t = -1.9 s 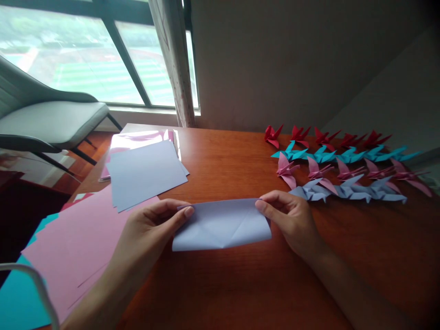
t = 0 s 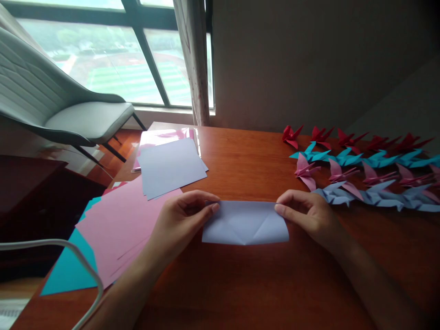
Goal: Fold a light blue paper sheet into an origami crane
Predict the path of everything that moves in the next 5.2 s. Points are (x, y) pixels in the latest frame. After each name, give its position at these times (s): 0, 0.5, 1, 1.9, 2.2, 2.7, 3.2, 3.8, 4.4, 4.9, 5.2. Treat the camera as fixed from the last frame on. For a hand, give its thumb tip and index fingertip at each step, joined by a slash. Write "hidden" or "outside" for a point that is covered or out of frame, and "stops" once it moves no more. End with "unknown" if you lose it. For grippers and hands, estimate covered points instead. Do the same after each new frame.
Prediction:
left hand: (221, 206)/(219, 203) (219, 208)/(218, 213) (218, 211)/(219, 215) (232, 223)/(238, 226) (235, 225)/(238, 228) (242, 236)/(244, 232) (246, 241)/(246, 231) (242, 241)/(245, 229) (219, 241)/(234, 223) (256, 289)/(252, 244) (275, 307)/(253, 244)
right hand: (274, 207)/(279, 215) (273, 209)/(276, 217) (271, 214)/(274, 220) (254, 218)/(248, 221) (250, 216)/(249, 220) (253, 226)/(250, 220) (255, 238)/(249, 222) (288, 235)/(277, 224) (254, 218)/(251, 219) stops

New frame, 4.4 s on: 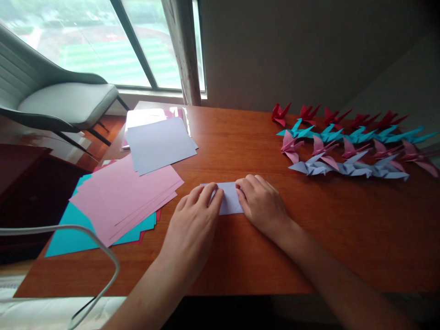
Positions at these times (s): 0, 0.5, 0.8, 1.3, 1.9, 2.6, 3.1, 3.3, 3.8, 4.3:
creased light blue paper sheet: (231, 198) (230, 198) (229, 197) (227, 197) (231, 193) (244, 157) (235, 168) (242, 181) (232, 202) (240, 192)
left hand: (207, 208)/(221, 194) (239, 243)/(237, 209) (255, 255)/(238, 209) (222, 257)/(213, 213) (227, 250)/(213, 205) (226, 181)/(221, 172) (234, 150)/(232, 157) (243, 158)/(237, 170) (240, 164)/(239, 175) (245, 163)/(235, 178)
right hand: (239, 189)/(237, 191) (241, 189)/(238, 191) (240, 189)/(237, 190) (238, 190)/(237, 192) (236, 180)/(237, 178) (258, 151)/(260, 152) (253, 154)/(256, 151) (256, 152)/(254, 154) (241, 170)/(245, 171) (255, 155)/(258, 160)

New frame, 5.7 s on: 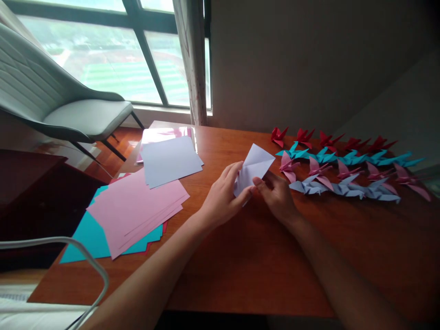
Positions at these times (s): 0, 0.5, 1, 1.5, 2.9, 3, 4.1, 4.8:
creased light blue paper sheet: (252, 171) (252, 171) (248, 175) (243, 175) (237, 171) (238, 172) (248, 163) (245, 162)
left hand: (253, 189)/(248, 164) (254, 188)/(252, 168) (238, 172)/(244, 170) (234, 173)/(234, 175) (228, 176)/(225, 170) (228, 176)/(226, 169) (244, 177)/(240, 163) (233, 165)/(217, 153)
right hand: (252, 179)/(250, 180) (252, 178)/(249, 179) (263, 169)/(262, 167) (261, 171)/(259, 171) (265, 174)/(270, 153) (259, 179)/(260, 168) (264, 167)/(263, 169) (261, 171)/(264, 171)

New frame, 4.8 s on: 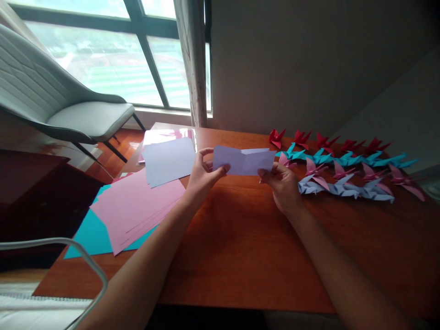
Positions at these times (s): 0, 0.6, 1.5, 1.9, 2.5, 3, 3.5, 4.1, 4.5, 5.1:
creased light blue paper sheet: (243, 162) (244, 168) (240, 175) (241, 175) (243, 175) (246, 194) (243, 187) (241, 177) (246, 189) (243, 202)
left hand: (231, 165)/(217, 153) (236, 171)/(233, 163) (236, 169)/(233, 171) (234, 167)/(232, 171) (234, 167)/(231, 172) (246, 188)/(244, 193) (242, 180)/(239, 184) (239, 173)/(236, 179) (242, 183)/(237, 191) (242, 193)/(234, 201)
right hand: (258, 171)/(261, 171) (263, 169)/(264, 160) (264, 165)/(262, 168) (264, 166)/(263, 166) (265, 166)/(265, 165) (259, 169)/(260, 169) (259, 169)/(253, 168) (248, 177)/(248, 180) (255, 172)/(252, 170) (253, 174)/(253, 177)

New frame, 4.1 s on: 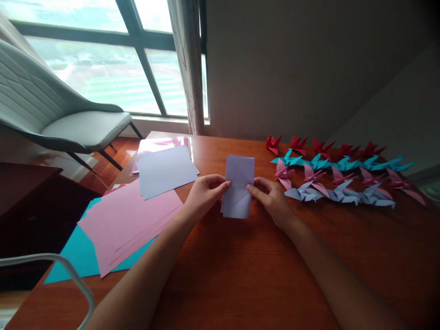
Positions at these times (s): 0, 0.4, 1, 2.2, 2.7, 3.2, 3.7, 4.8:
creased light blue paper sheet: (239, 187) (243, 199) (241, 213) (240, 213) (239, 212) (239, 212) (239, 210) (242, 182)
left hand: (236, 183)/(233, 189) (240, 193)/(234, 201) (240, 203)/(231, 212) (239, 201)/(234, 210) (238, 200)/(234, 209) (237, 200)/(234, 208) (236, 199)/(235, 206) (221, 170)/(219, 175)
right hand: (245, 186)/(246, 189) (252, 182)/(249, 179) (250, 183)/(251, 186) (251, 184)/(251, 184) (251, 184)/(250, 183) (250, 184)/(250, 183) (251, 183)/(251, 182) (266, 172)/(267, 170)

